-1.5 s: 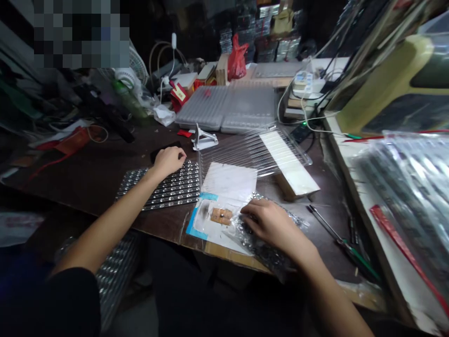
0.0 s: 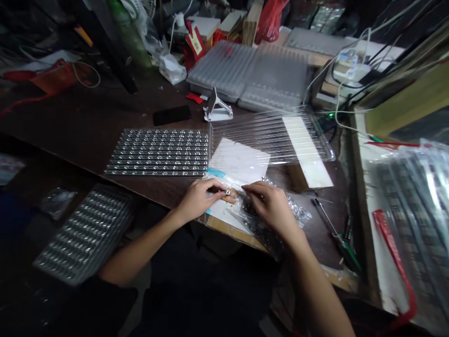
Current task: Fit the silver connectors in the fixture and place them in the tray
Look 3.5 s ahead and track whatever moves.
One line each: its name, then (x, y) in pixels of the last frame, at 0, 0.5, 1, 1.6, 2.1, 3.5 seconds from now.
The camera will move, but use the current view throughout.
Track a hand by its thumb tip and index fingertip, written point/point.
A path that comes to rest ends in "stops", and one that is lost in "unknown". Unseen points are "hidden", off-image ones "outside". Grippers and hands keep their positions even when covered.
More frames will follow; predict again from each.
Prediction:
small silver connector: (227, 192) (227, 193) (220, 189) (236, 195) (236, 193) (206, 129)
left hand: (224, 192)/(225, 191) (225, 194)/(227, 193) (216, 188)/(218, 187) (231, 193)/(232, 192) (233, 193)/(232, 194) (203, 129)/(204, 130)
right hand: (249, 192)/(238, 190) (241, 194)/(234, 195) (232, 195)/(225, 194) (247, 196)/(245, 193) (251, 198)/(246, 198) (232, 196)/(224, 194)

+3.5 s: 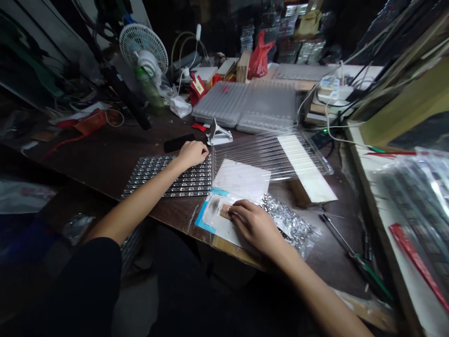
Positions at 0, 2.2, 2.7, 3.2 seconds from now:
empty clear ribbed plastic tray: (270, 156) (267, 151) (189, 129) (184, 168)
empty clear ribbed plastic tray: (421, 211) hidden outside outside
left hand: (206, 152)/(207, 153) (238, 171)/(248, 170) (85, 157)/(104, 148) (142, 142)/(144, 138)

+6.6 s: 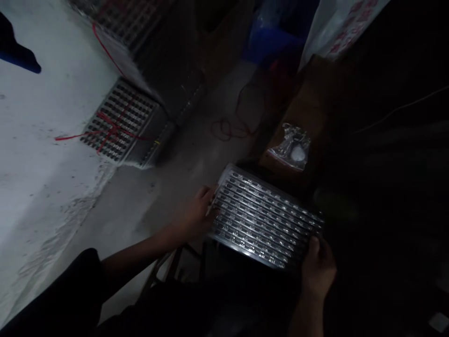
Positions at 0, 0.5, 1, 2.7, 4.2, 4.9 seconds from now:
clear tray filled with silver connectors: (264, 220) (267, 222) (248, 225) outside stops
empty clear ribbed plastic tray: (264, 217) (267, 220) (246, 224) outside stops
left hand: (218, 210)/(224, 187) (230, 206)/(224, 175) (233, 199)/(231, 175) unknown

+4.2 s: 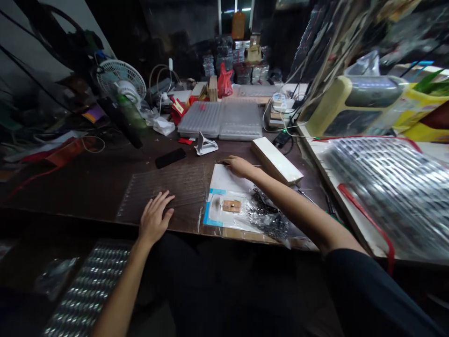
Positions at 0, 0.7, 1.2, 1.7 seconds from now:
empty clear ribbed plastic tray: (165, 194) (159, 196) (180, 183) (180, 183)
clear tray filled with silver connectors: (389, 192) (389, 192) (389, 192) (398, 188)
right hand: (229, 166)/(222, 164) (301, 195)/(289, 194) (426, 248)/(441, 224) (426, 243)/(446, 224)

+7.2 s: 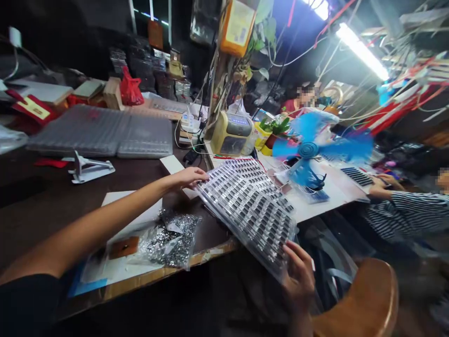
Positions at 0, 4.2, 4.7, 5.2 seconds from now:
clear tray filled with silver connectors: (249, 208) (147, 186) (160, 182) (162, 181)
empty clear ribbed plastic tray: (249, 211) hidden (241, 186) (241, 186)
left hand: (211, 179)/(208, 179) (73, 199)/(91, 188) (90, 197)/(100, 190) (95, 196)/(99, 186)

